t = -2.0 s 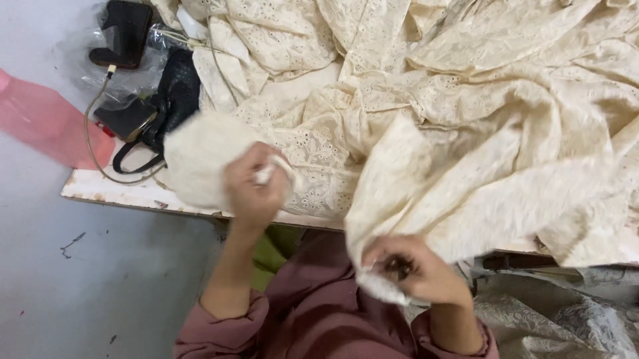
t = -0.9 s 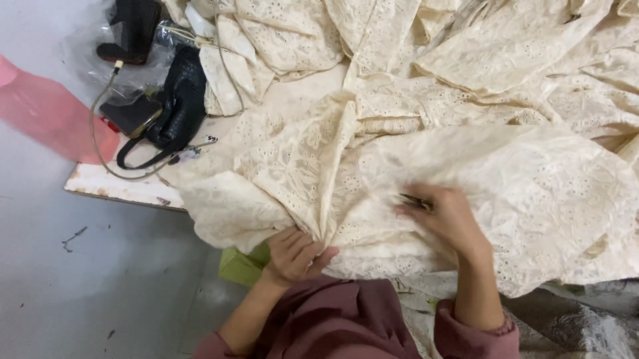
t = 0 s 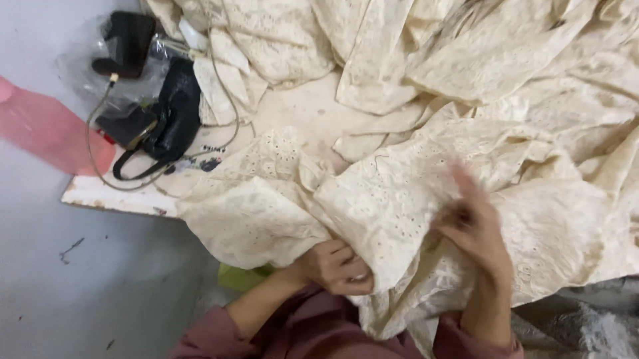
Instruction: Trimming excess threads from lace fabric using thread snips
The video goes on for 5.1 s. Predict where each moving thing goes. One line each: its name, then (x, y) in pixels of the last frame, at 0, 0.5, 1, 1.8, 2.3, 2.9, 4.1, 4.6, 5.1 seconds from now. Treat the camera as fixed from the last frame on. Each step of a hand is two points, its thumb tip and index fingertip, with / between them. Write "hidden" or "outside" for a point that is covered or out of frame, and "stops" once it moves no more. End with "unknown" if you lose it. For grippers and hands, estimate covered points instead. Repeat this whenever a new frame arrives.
cream lace garment: (394, 204) (418, 188) (415, 157) (420, 154) (392, 159) (378, 171) (379, 174) (381, 173) (384, 170)
black thread snips: (459, 216) (625, 127) (397, 255) outside (457, 223) (446, 237) (446, 261) (474, 253) (469, 241)
left hand: (371, 266)/(360, 273) (337, 208)/(351, 187) (344, 82)/(339, 36) (329, 207)/(325, 202) (378, 143)/(378, 138) (386, 250)/(373, 223) (389, 242)/(380, 247) (369, 219)/(372, 219) (400, 246)/(404, 205)
right hand: (432, 224)/(446, 184) (612, 96)/(603, 98) (387, 253)/(368, 243) (612, 24)/(597, 20) (418, 223)/(426, 177) (404, 216)/(418, 212) (409, 238)/(417, 233) (465, 220)/(457, 223) (430, 235)/(430, 231)

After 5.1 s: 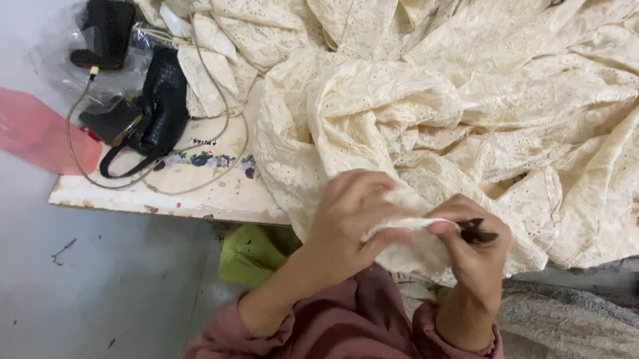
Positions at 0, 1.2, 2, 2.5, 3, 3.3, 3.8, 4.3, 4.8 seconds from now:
black thread snips: (475, 231) (502, 219) (499, 211) (515, 220) (509, 267) (456, 282) (427, 237) (443, 239) (449, 270)
left hand: (404, 240)/(407, 196) (364, 197)/(367, 174) (371, 205)/(380, 219) (397, 235)/(401, 224) (397, 230)/(392, 222) (396, 225)/(387, 217) (392, 223)/(387, 217) (394, 226)/(389, 221) (391, 269)/(366, 273)
right hand: (434, 227)/(434, 222) (492, 220)/(465, 237) (475, 203)/(461, 179) (452, 225)/(447, 219) (456, 275)/(453, 267) (439, 255)/(417, 260) (421, 238)/(438, 222) (435, 242)/(446, 225) (431, 220)/(438, 233)

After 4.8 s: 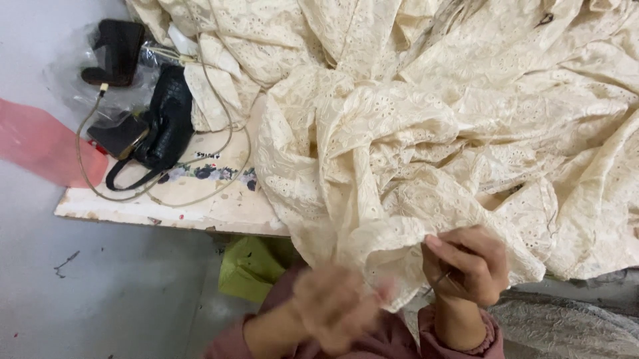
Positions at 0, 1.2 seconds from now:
black thread snips: (446, 276) (468, 283)
left hand: (390, 276)/(365, 280) (388, 245)/(376, 268)
right hand: (429, 228)/(436, 240) (441, 284)/(434, 283)

